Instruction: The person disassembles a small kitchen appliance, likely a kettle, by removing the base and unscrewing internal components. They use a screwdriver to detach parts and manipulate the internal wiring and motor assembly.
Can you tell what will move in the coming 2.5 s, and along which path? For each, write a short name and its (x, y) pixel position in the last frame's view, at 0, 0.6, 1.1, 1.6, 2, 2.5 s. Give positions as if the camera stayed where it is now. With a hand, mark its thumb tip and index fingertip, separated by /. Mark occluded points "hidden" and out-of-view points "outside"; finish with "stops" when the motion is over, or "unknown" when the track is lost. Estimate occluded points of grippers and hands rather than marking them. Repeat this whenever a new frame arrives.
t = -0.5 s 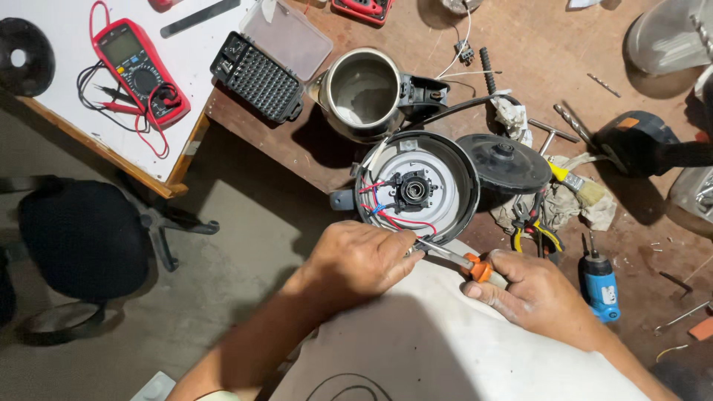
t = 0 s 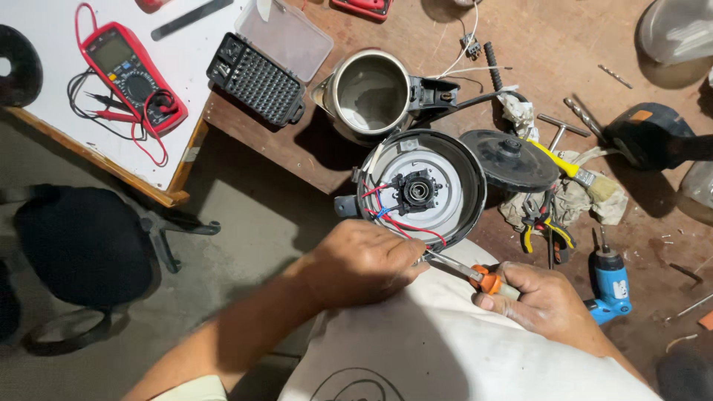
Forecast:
open kettle body with exposed wiring: (420, 190) (427, 192) (444, 202) (428, 197) (433, 198) (438, 202)
orange-handled long-nose pliers: (483, 278) (487, 265) (486, 259) (498, 274) (497, 277) (504, 270)
left hand: (428, 260)/(408, 257) (440, 249)/(422, 233) (439, 235)/(438, 251) (449, 249)/(438, 265) (458, 257)/(444, 251) (460, 255)/(449, 274)
right hand: (480, 301)/(500, 298) (480, 290)/(499, 289) (479, 280)/(481, 271) (489, 296)/(527, 306) (489, 298)/(513, 305) (494, 289)/(508, 290)

